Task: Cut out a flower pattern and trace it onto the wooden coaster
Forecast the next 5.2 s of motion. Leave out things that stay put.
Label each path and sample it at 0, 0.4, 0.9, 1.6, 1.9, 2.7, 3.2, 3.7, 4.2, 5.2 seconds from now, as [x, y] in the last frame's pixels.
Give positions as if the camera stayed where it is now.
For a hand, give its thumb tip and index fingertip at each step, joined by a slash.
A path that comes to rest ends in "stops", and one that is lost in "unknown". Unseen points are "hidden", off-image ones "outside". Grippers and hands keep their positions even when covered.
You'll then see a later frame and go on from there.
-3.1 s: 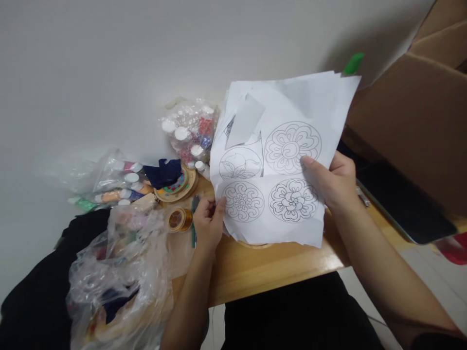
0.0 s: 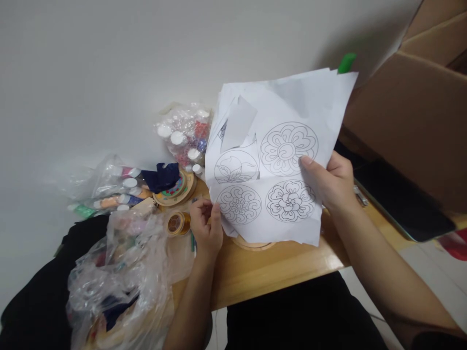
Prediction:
paper sheet with round flower patterns: [271, 171] [271, 172] [272, 172] [272, 171] [269, 185] [270, 200] stops
stack of white pattern sheets: [273, 151] [273, 151] [273, 151] [274, 151] [265, 165] [262, 183] stops
left hand: [217, 205]/[212, 204] [217, 204]/[212, 205] [217, 204]/[212, 205] [217, 203]/[210, 206] [223, 206]/[220, 200] [230, 206]/[230, 203] stops
right hand: [301, 158]/[299, 152] [301, 158]/[299, 152] [302, 157]/[299, 151] [301, 159]/[299, 152] [291, 169]/[288, 161] [290, 185]/[276, 186] [288, 184]/[272, 181] [296, 177]/[281, 177] [294, 180]/[282, 185] [287, 184]/[275, 187]

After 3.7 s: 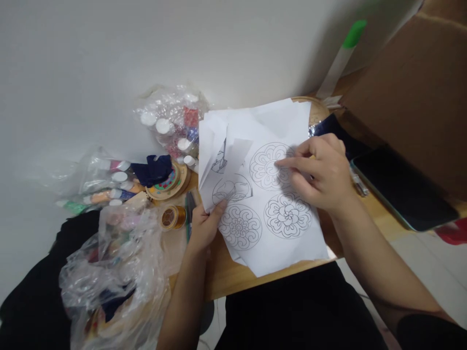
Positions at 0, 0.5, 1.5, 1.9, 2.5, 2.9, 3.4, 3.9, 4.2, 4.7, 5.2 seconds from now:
right hand: [293, 167]/[277, 167] [291, 170]/[279, 175] [284, 175]/[271, 178] [285, 173]/[269, 171] [292, 170]/[280, 178] [291, 171]/[274, 172] [291, 173]/[276, 179] [293, 173]/[275, 176] [289, 176]/[271, 179] [289, 175]/[270, 174] [296, 168]/[278, 170]

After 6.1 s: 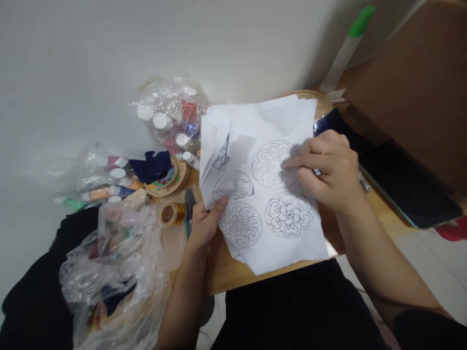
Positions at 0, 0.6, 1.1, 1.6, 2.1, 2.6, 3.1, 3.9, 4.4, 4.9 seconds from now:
paper sheet with round flower patterns: [268, 192] [267, 191] [269, 191] [269, 191] [268, 192] [268, 192] [268, 191] [274, 196] [276, 193] [279, 194]
stack of white pattern sheets: [260, 171] [260, 171] [261, 171] [261, 171] [261, 170] [261, 170] [260, 171] [266, 183] stops
right hand: [299, 163]/[288, 173] [299, 166]/[285, 175] [292, 171]/[273, 173] [293, 171]/[277, 173] [294, 170]/[281, 176] [294, 172]/[275, 171] [319, 135]/[329, 162] [298, 151]/[310, 127] [302, 146]/[311, 130] [303, 141]/[308, 135]

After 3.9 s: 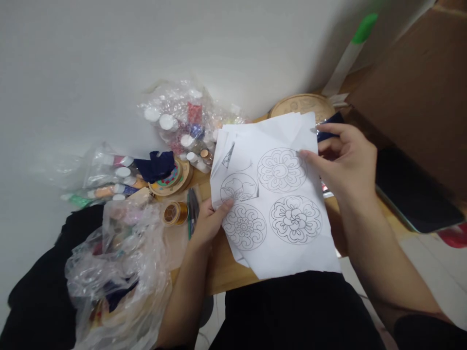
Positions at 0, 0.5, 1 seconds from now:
left hand: [234, 200]/[230, 199] [227, 195]/[228, 193] [225, 197]/[228, 192]
right hand: [300, 153]/[312, 131] [304, 148]/[313, 133] [305, 144]/[310, 138]

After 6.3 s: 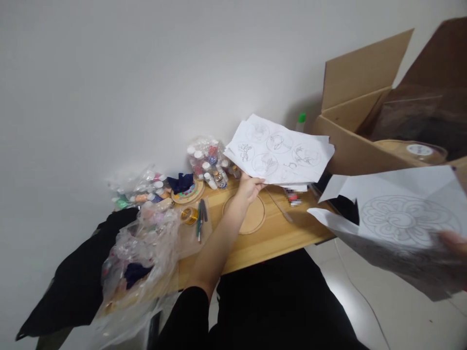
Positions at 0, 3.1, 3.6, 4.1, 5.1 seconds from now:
paper sheet with round flower patterns: hidden hidden [369, 228] [359, 228] [363, 232]
stack of white pattern sheets: [279, 154] [254, 143] [255, 156] [268, 152] [398, 59]
left hand: [268, 177]/[254, 155] [244, 169]/[237, 160] [242, 181]/[236, 170] [248, 175]/[241, 164] [315, 94]/[316, 80]

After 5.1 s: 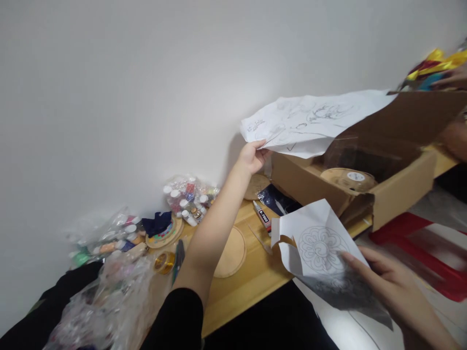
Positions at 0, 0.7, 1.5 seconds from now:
stack of white pattern sheets: [314, 122] [289, 142] [257, 143]
left hand: [267, 142]/[267, 131] [264, 152]/[261, 141] [242, 122]/[243, 107]

